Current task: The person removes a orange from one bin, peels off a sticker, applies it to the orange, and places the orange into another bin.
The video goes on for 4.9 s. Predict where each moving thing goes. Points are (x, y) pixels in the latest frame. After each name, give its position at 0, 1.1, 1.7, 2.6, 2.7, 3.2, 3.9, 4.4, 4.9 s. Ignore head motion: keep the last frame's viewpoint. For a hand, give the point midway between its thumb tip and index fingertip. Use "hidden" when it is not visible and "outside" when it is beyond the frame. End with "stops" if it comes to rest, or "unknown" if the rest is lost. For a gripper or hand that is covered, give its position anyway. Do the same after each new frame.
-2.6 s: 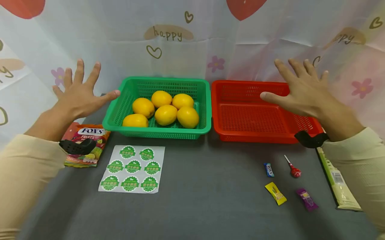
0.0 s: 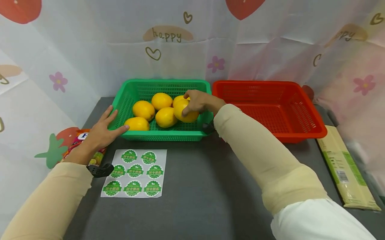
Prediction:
yellow orange: (186, 111) (231, 152) (227, 162) (227, 162) (228, 162) (227, 162) (226, 162) (226, 164) (223, 165)
round green and white sticker: (129, 156) (129, 156) (129, 156) (129, 156) (129, 156) (129, 156) (128, 152) (137, 146) (178, 150)
right hand: (181, 107) (224, 146) (223, 157) (224, 156) (224, 157) (224, 156) (224, 156) (223, 160) (221, 161)

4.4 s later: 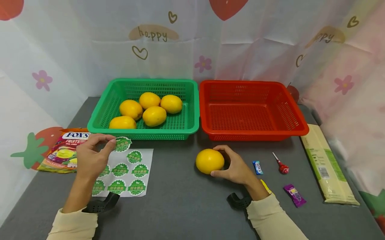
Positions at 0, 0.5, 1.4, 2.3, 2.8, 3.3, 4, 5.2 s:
round green and white sticker: (122, 144) (162, 148) (207, 159) stops
left hand: (118, 138) (159, 139) (203, 149) (208, 156) (206, 152) (201, 150) (203, 153) (209, 154)
right hand: (209, 158) (206, 159) (205, 160) (205, 158) (205, 153) (207, 150) (208, 152) (293, 118)

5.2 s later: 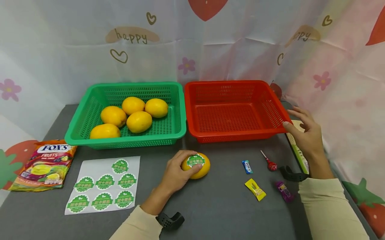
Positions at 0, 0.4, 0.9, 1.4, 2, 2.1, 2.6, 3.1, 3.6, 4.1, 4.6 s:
yellow orange: (196, 166) (196, 165) (202, 164) (206, 112) (222, 107) (224, 108) (219, 104) (235, 106) stops
round green and white sticker: (196, 161) (196, 160) (200, 161) (205, 105) (224, 100) (225, 102) (220, 99) (236, 101) (240, 100) stops
left hand: (198, 157) (197, 159) (202, 159) (206, 109) (221, 103) (221, 104) (218, 101) (232, 103) (232, 87) (204, 79) (142, 85)
right hand: (277, 116) (274, 123) (272, 124) stops

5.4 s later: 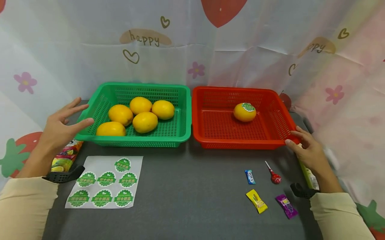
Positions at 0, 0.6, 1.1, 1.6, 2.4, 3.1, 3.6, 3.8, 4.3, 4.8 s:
yellow orange: (163, 110) (163, 110) (163, 110) (163, 110) (163, 110) (163, 110) (163, 111) (163, 111) (163, 101) (176, 103)
left hand: (94, 113) (95, 126) stops
right hand: (279, 135) (280, 133) (273, 102) (231, 69) (164, 72) (165, 94) (164, 102) (163, 104) (162, 97) (175, 99)

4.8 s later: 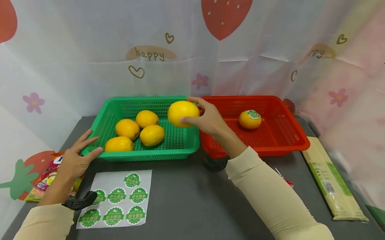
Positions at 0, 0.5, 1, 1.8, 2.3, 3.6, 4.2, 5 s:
yellow orange: (183, 114) (204, 149) (210, 173) (210, 180) stops
round green and white sticker: (132, 180) (132, 180) (132, 180) (132, 180) (132, 180) (132, 182) (133, 179) (156, 175)
left hand: (104, 141) (104, 140) (104, 140) (92, 135) (115, 159) (136, 172) (132, 167) (154, 163)
right hand: (182, 110) (201, 142) (207, 165) (206, 172) stops

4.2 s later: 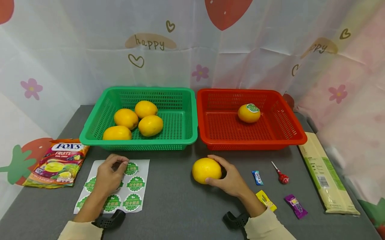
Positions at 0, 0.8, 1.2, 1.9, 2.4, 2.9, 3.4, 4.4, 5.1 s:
round green and white sticker: (131, 169) (153, 165) (182, 168) (206, 166) (208, 167) (210, 167) (210, 165) (204, 165) (210, 169)
left hand: (130, 158) (152, 154) (180, 154) (203, 155) (204, 156) (204, 154) (204, 161) (203, 161) (212, 166)
right hand: (204, 164) (203, 163) (203, 164) (203, 164) (203, 163) (205, 158) (205, 160) (266, 128) (284, 132)

